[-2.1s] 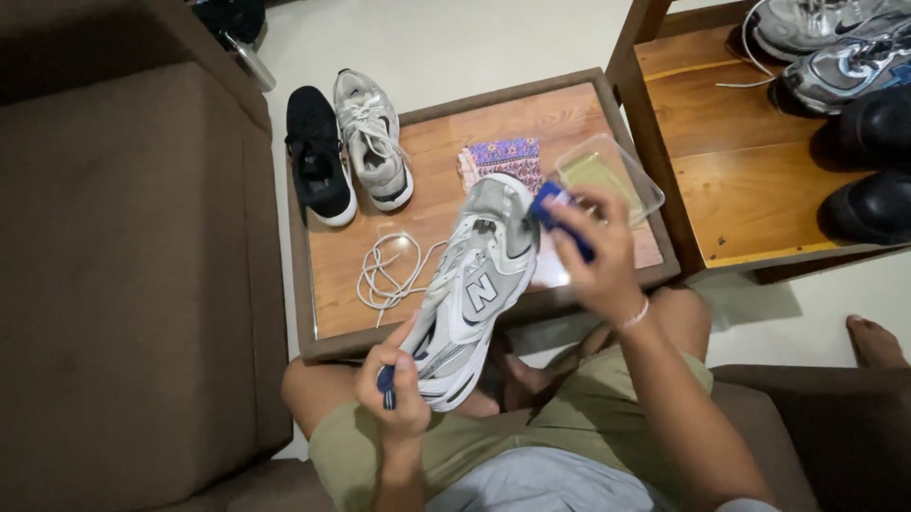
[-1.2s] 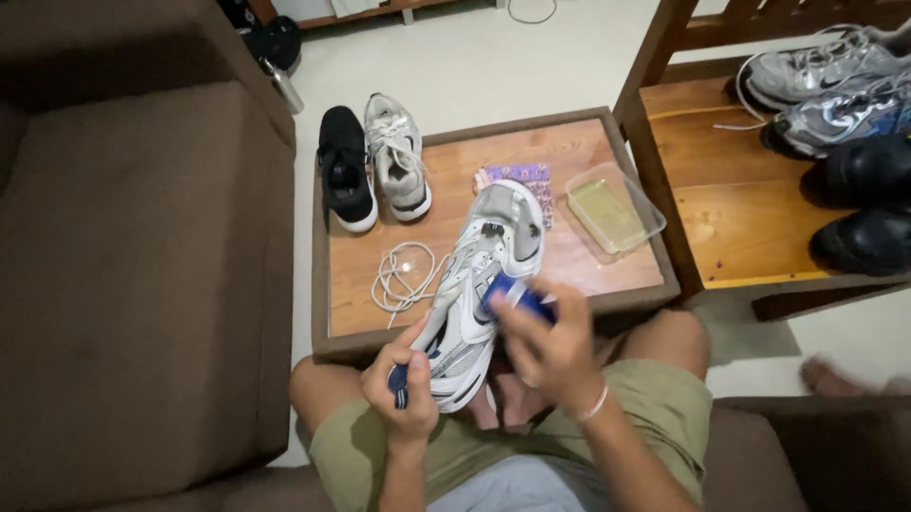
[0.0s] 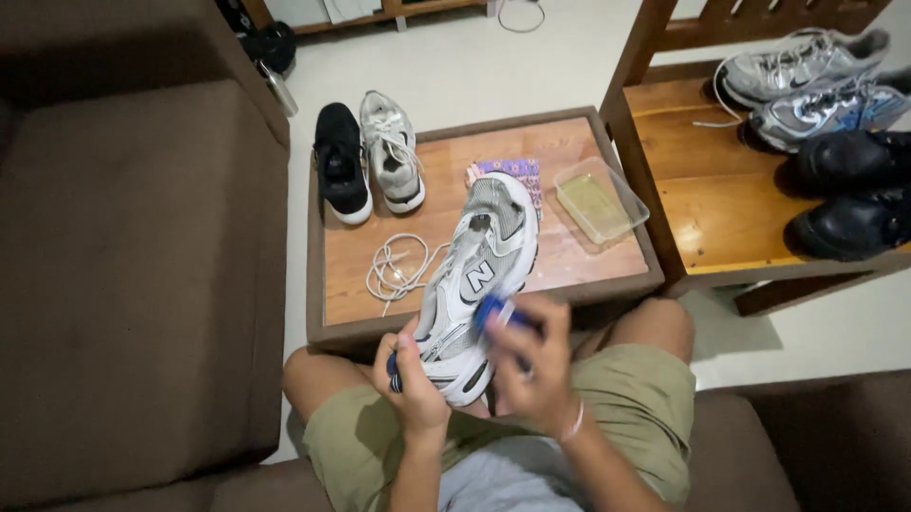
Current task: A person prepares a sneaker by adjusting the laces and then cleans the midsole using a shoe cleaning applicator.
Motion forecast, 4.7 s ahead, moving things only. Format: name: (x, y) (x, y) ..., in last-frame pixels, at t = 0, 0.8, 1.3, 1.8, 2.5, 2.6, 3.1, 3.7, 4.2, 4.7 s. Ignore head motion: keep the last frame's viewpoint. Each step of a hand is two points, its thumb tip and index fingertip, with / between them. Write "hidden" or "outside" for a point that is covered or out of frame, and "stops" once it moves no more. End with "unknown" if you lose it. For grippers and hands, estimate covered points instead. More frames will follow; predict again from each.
white and gray New Balance sneaker: (475, 284) (463, 287) (464, 279) (483, 241) (474, 256) (469, 256) (444, 277) (458, 293) stops
blue shoe cleaning brush: (503, 321) (592, 210) (594, 199) (549, 251) (521, 258) (515, 258) (497, 270) (509, 274) (559, 241) (599, 185)
left hand: (403, 339)/(422, 324) (427, 290)/(436, 294) (415, 264)/(415, 292) (439, 225)/(424, 220) (472, 278)/(431, 233) (477, 264)/(434, 239) (472, 272)/(416, 261) (459, 286)/(419, 285) (410, 303)/(396, 296) (399, 315)/(386, 307)
right hand: (501, 344)/(491, 324) (585, 219)/(593, 199) (591, 206)/(595, 187) (543, 267)/(552, 237) (517, 275)/(529, 243) (512, 276)/(524, 243) (491, 276)/(497, 249) (496, 289)/(494, 264) (546, 248)/(547, 221) (598, 195)/(596, 172)

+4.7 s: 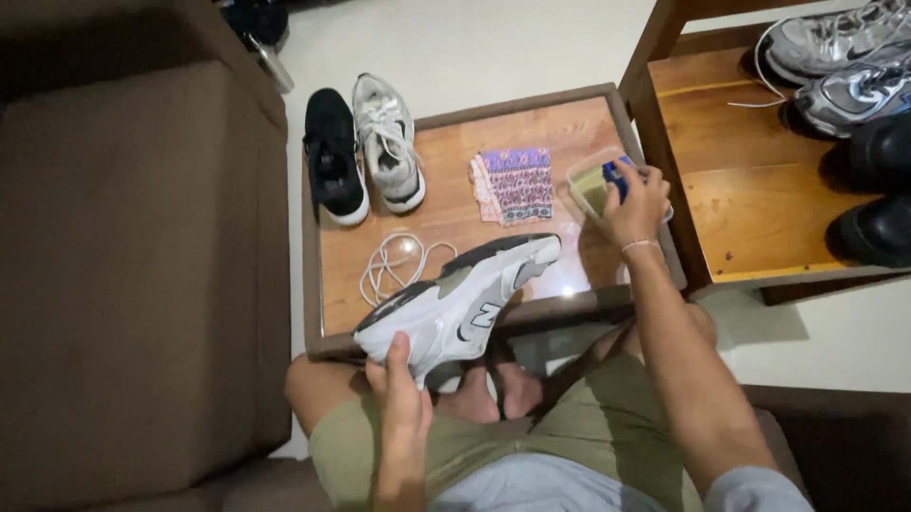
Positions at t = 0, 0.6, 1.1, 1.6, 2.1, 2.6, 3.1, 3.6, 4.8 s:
blue shoe cleaning brush: (616, 178) (525, 277) (494, 318) (565, 267) (560, 266) (480, 339) (517, 300) (532, 287) (511, 294)
left hand: (397, 336)/(384, 322) (415, 349)/(401, 324) (402, 362)/(384, 334) (393, 366)/(375, 329) (386, 362)/(398, 327) (406, 357)/(398, 333) (419, 348)/(384, 344) (418, 357)/(403, 337) (409, 358)/(397, 337)
right hand: (616, 189)/(614, 164) (514, 301)/(506, 269) (483, 337)/(467, 315) (553, 282)/(550, 252) (550, 274)/(551, 250) (478, 362)/(450, 349) (497, 321)/(479, 296) (515, 310)/(503, 279) (502, 321)/(487, 293)

